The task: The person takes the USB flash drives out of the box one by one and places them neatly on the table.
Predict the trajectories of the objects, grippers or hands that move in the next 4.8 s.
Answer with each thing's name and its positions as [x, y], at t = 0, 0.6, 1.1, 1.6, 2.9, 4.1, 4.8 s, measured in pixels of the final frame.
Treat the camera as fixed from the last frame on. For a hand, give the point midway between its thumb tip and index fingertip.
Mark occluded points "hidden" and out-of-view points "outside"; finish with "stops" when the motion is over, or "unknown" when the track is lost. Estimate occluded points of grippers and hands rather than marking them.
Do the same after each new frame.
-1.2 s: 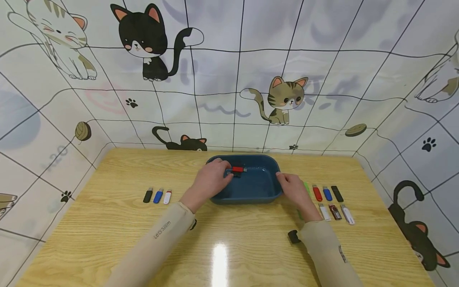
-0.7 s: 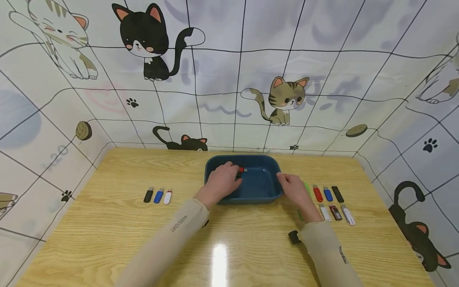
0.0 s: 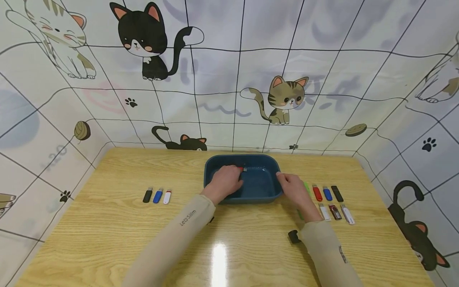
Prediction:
black USB flash drive: hidden hidden hidden hidden [229, 174] [201, 175] [158, 174]
left hand: [243, 180] [241, 182] [235, 176] [232, 179] [229, 178] [206, 177] [162, 175]

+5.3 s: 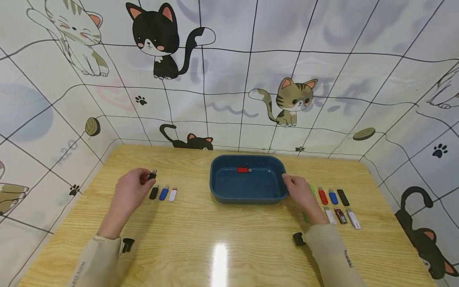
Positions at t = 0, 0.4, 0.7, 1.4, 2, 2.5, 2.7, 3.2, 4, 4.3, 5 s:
black USB flash drive: [152, 175] [145, 183] [141, 188] [143, 190] stops
left hand: [155, 178] [148, 185] [143, 190] [145, 194] [142, 187] [176, 164] [201, 160] [237, 164] [246, 169] [248, 171] [251, 172]

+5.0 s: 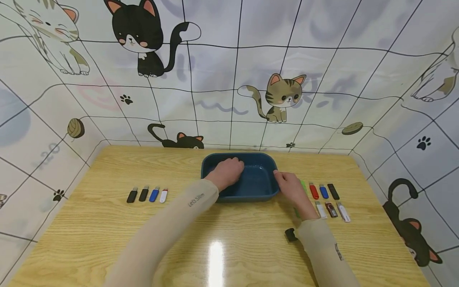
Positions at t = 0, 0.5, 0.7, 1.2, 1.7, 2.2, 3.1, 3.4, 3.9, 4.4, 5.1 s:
red USB flash drive: hidden hidden hidden hidden [238, 170] [232, 170] [219, 172] [209, 174] [188, 175] [164, 178] [130, 186]
left hand: [242, 170] [241, 171] [242, 173] [239, 173] [237, 171] [232, 173] [223, 175] [213, 176] [192, 176] [167, 180] [135, 189]

